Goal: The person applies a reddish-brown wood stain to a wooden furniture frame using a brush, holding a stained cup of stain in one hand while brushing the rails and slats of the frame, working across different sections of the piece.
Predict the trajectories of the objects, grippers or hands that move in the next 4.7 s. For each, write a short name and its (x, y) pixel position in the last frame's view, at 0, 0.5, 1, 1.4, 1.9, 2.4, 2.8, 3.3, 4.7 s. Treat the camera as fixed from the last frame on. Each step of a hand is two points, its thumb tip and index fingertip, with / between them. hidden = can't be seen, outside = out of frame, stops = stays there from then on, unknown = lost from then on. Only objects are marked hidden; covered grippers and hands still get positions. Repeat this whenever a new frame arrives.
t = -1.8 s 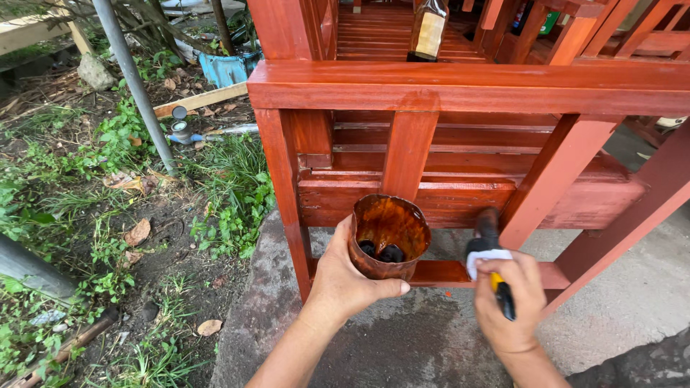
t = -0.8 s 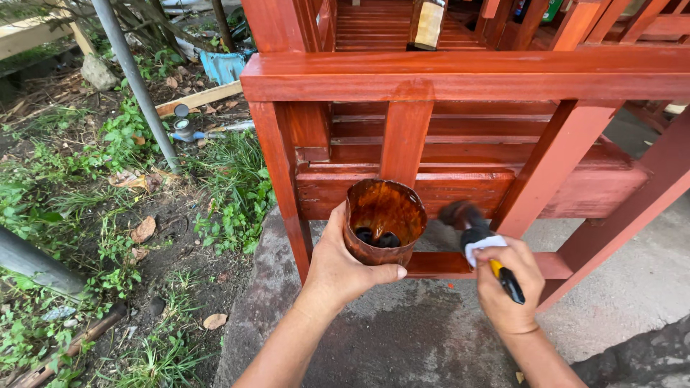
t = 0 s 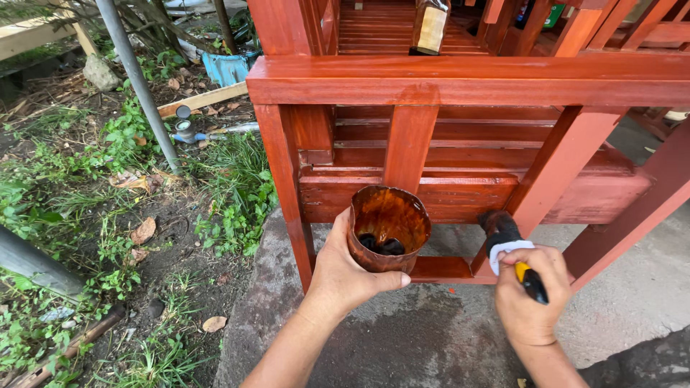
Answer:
brown stained plastic cup: (389, 228) (394, 228) (396, 227) (387, 226) (394, 229) (400, 232) (412, 251) (425, 280) (383, 262)
paintbrush with yellow and black handle: (512, 254) (509, 256) (505, 248) (519, 254) (501, 270) (502, 261) (527, 245) (453, 295) (466, 263)
left hand: (408, 281)/(364, 205) (412, 280)/(372, 205) (413, 282)/(373, 205) (407, 279)/(365, 202) (413, 283)/(371, 206) (418, 285)/(376, 209) (419, 304)/(387, 224) (420, 325)/(408, 238) (390, 311)/(369, 240)
right hand: (506, 257)/(511, 260) (500, 263)/(502, 267) (494, 262)/(496, 261) (507, 258)/(514, 268) (490, 273)/(499, 281) (492, 261)/(500, 271) (520, 251)/(540, 250) (457, 307)/(454, 300) (463, 270)/(474, 265)

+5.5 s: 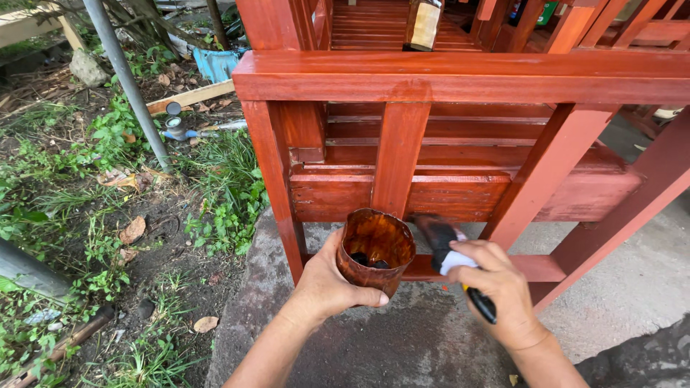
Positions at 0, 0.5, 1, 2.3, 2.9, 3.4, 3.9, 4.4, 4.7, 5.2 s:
brown stained plastic cup: (375, 251) (377, 249) (382, 247) (375, 240) (381, 241) (376, 242) (372, 239) (373, 237) (374, 239) (379, 239)
paintbrush with yellow and black handle: (454, 262) (451, 259) (445, 262) (504, 256) (475, 247) (512, 248) (489, 254) (460, 264) (479, 249) (441, 265)
left hand: (384, 302)/(363, 229) (387, 301)/(367, 226) (392, 296)/(367, 221) (386, 293)/(363, 213) (391, 294)/(368, 216) (385, 297)/(361, 216) (383, 294)/(359, 213) (382, 291)/(357, 214) (384, 294)/(361, 214) (390, 294)/(367, 214)
right hand: (465, 284)/(454, 276) (461, 284)/(449, 277) (459, 287)/(447, 280) (489, 260)/(496, 266) (458, 254)/(468, 261) (495, 248)/(508, 255) (477, 262)/(484, 264) (448, 274)/(453, 273) (472, 257)/(476, 255) (433, 273)/(438, 274)

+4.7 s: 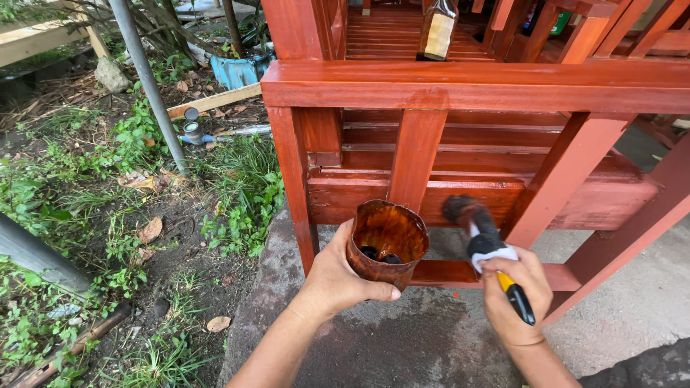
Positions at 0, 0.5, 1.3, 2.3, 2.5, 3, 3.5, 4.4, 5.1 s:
brown stained plastic cup: (387, 244) (391, 244) (392, 244) (392, 242) (389, 243) (391, 234) (384, 223) (363, 216) (365, 215)
paintbrush with yellow and black handle: (492, 257) (453, 272) (490, 257) (522, 256) (494, 276) (549, 231) (495, 173) (532, 181) (526, 172)
left hand: (396, 298)/(373, 219) (402, 298)/(380, 219) (401, 298)/(380, 219) (402, 299)/(379, 217) (398, 299)/(378, 218) (402, 288)/(379, 210) (396, 274)/(373, 201) (376, 265)/(352, 196) (377, 267)/(352, 194)
right hand: (485, 264)/(488, 262) (445, 279)/(450, 280) (481, 264)/(488, 268) (510, 266)/(513, 271) (484, 287)/(486, 286) (537, 241)/(539, 243) (484, 172)/(496, 165) (535, 189)/(529, 180) (541, 170)/(549, 167)

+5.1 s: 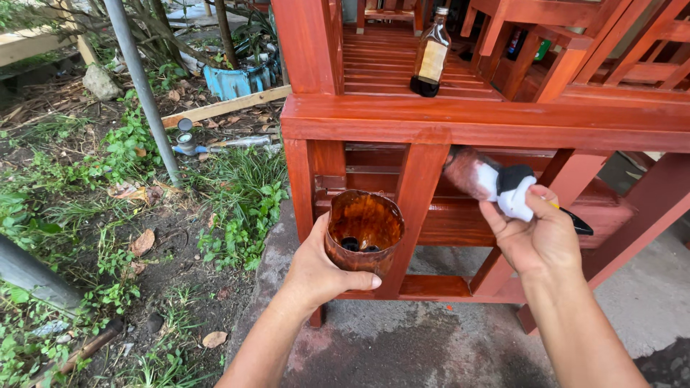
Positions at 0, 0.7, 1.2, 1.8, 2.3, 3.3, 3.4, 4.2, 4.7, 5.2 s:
brown stained plastic cup: (364, 233) (352, 237) (359, 246) (361, 244) (351, 231) (345, 219) (344, 218) (352, 221) (406, 234) (431, 228)
paintbrush with yellow and black handle: (514, 192) (471, 271) (448, 286) (465, 257) (472, 234) (444, 257) (454, 244) (448, 274) (583, 270) (555, 241)
left hand: (377, 284)/(351, 212) (364, 288)/(338, 218) (371, 299)/(344, 226) (373, 296)/(347, 223) (366, 278)/(337, 209) (365, 268)/(332, 200) (362, 267)/(330, 200) (368, 271)/(336, 201) (418, 284)/(397, 210) (441, 281)/(414, 206)
right hand: (528, 190)/(535, 187) (477, 277)/(486, 272) (448, 288)/(456, 282) (458, 257)/(468, 247) (477, 269)/(471, 259) (455, 272)/(443, 269) (468, 259)/(453, 253) (454, 304)/(450, 295) (571, 289)/(570, 282) (545, 270)/(541, 261)

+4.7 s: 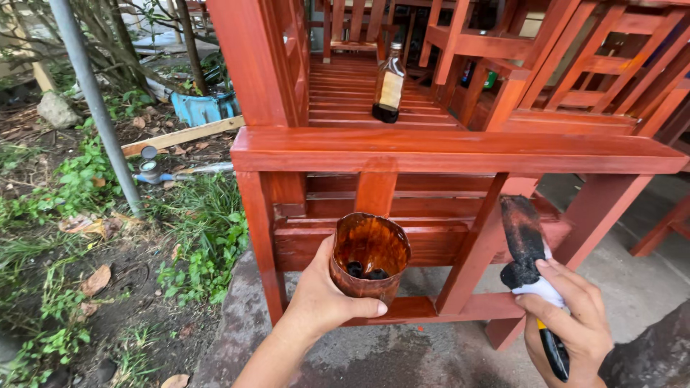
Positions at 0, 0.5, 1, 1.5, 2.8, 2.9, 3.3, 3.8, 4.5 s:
brown stained plastic cup: (370, 258) (394, 250) (399, 259) (396, 259) (428, 259) (430, 255) (428, 246) (420, 244) (413, 248)
paintbrush with yellow and black handle: (535, 283) (510, 257) (464, 346) (489, 294) (474, 340) (483, 327) (557, 236) (527, 242) (498, 287)
left hand: (382, 307)/(361, 234) (405, 303)/(378, 228) (410, 314)/(383, 239) (407, 311)/(383, 236) (443, 308)/(415, 234) (441, 305)/(411, 233) (443, 296)/(409, 222) (434, 293)/(400, 221) (426, 300)/(393, 227)
right hand: (527, 302)/(524, 296) (503, 285)/(498, 277) (465, 378)/(459, 365) (502, 313)/(489, 303) (481, 366)/(471, 355) (493, 350)/(485, 339) (568, 253)/(555, 244) (529, 265)/(523, 253) (492, 310)/(490, 306)

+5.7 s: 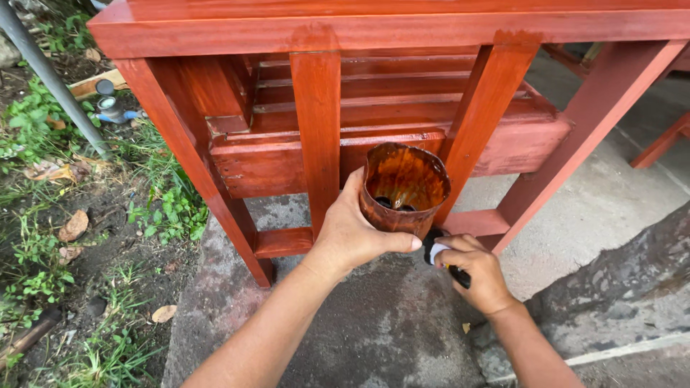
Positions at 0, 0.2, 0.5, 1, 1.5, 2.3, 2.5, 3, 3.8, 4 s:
brown stained plastic cup: (404, 190) (404, 187) (404, 187) (392, 190) (386, 191) (353, 191) (340, 189) (346, 196) (369, 207) (373, 209)
paintbrush with yellow and black handle: (442, 254) (478, 226) (459, 235) (468, 248) (475, 242) (385, 280) (403, 265) (436, 269) (463, 270) (509, 263)
left hand: (417, 244)/(382, 166) (417, 245)/(381, 166) (416, 245)/(381, 166) (405, 246)/(368, 169) (400, 248)/(364, 169) (368, 253)/(335, 165) (358, 253)/(323, 162) (361, 259)/(331, 172) (380, 264)/(350, 183) (385, 266)/(353, 184)
right hand: (449, 276)/(440, 265) (482, 243)/(470, 237) (468, 247)/(458, 241) (472, 258)/(465, 252) (476, 255)/(468, 247) (382, 288)/(380, 285) (398, 272)/(398, 269) (435, 275)/(436, 271) (455, 274)/(461, 276) (496, 259)/(506, 263)

